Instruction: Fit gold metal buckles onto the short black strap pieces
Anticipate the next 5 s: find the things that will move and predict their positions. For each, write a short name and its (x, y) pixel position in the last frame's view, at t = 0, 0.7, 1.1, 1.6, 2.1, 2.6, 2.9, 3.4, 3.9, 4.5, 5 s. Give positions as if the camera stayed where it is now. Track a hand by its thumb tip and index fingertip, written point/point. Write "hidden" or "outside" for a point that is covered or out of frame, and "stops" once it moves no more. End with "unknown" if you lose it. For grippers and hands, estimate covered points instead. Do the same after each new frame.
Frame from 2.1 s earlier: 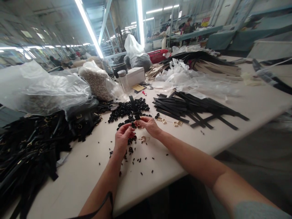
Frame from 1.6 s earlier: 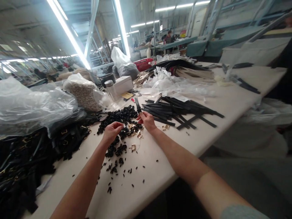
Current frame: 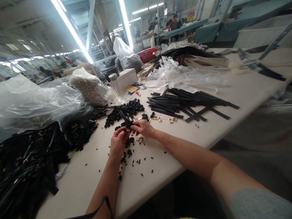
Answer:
short black strap with gold buckle: (125, 120) (122, 123) (126, 126) (127, 126) (126, 124) (124, 122) (124, 122) (124, 124) (126, 120) (121, 128) (119, 127)
left hand: (125, 130)/(125, 128) (125, 129)/(124, 127) (128, 131)/(127, 129) (130, 131)/(129, 128) (130, 131)/(129, 127) (129, 129)/(127, 127) (130, 130)/(128, 128) (131, 131)/(130, 129) (128, 128)/(127, 128) (130, 131)/(130, 128) (128, 129)/(128, 128)

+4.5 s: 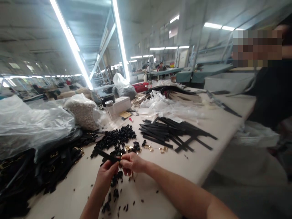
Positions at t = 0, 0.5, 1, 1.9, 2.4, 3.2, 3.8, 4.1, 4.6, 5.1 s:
short black strap piece: hidden hidden hidden hidden (148, 136) (118, 160) (119, 165) (106, 152) (116, 159) (119, 164)
left hand: (119, 161)/(119, 157) (118, 158)/(118, 156) (119, 157)/(120, 158) outside (111, 169)/(111, 163) (116, 164)/(112, 157) (109, 164)/(108, 157) (98, 163)/(92, 158) (111, 165)/(111, 160) (112, 165)/(109, 159)
right hand: (121, 163)/(122, 166) (123, 162)/(123, 164) (120, 161)/(122, 166) (130, 144)/(130, 146) (150, 139)/(150, 138) (118, 165)/(118, 166) (120, 166)/(120, 162) (120, 152)/(122, 158) (121, 157)/(127, 164) (117, 168)/(116, 163)

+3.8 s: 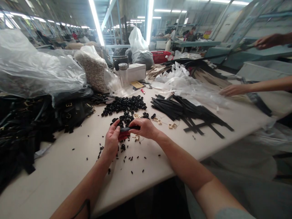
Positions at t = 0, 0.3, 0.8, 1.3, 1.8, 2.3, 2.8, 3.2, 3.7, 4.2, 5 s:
short black strap piece: (129, 129) (118, 115) (127, 123) (129, 128) (133, 128) (140, 120) (134, 130) (141, 122) (143, 123) (140, 125) (137, 125)
small black keeper loop: hidden hidden hidden hidden hidden hidden hidden hidden (123, 124) (126, 124) (130, 126)
left hand: (121, 126)/(119, 120) (111, 122)/(105, 117) (123, 127)/(122, 123) (123, 127)/(120, 122) (126, 129)/(126, 125) (115, 127)/(120, 134) (124, 128)/(122, 131) (127, 134)/(126, 133) (124, 123)/(122, 124) (125, 123)/(121, 124) (132, 128)/(129, 125)
right hand: (130, 130)/(130, 127) (133, 118)/(133, 124) (133, 122)/(137, 130) (127, 131)/(127, 127) (129, 128)/(130, 129) (135, 121)/(136, 122) (125, 132)/(126, 127) (134, 121)/(136, 123) (133, 122)/(135, 122) (130, 125)/(132, 126) (130, 123)/(127, 120)

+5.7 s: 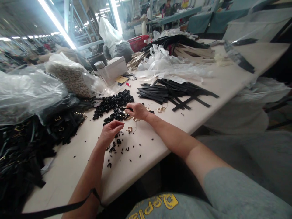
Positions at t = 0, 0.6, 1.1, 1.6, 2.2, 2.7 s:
short black strap piece: (137, 111) (137, 111) (135, 114) (131, 118) (129, 119) (127, 120)
gold metal buckle: (130, 130) (129, 129) (117, 123) (113, 120) stops
left hand: (125, 126)/(124, 125) (131, 131)/(130, 130) (118, 123)/(117, 122) (113, 120)/(110, 120) (114, 120)/(112, 120) (114, 120)/(112, 118)
right hand: (126, 110)/(127, 111) (125, 112)/(127, 111) (123, 115)/(125, 115) (121, 120)/(123, 122) (119, 122)/(120, 124) (122, 125)/(123, 127)

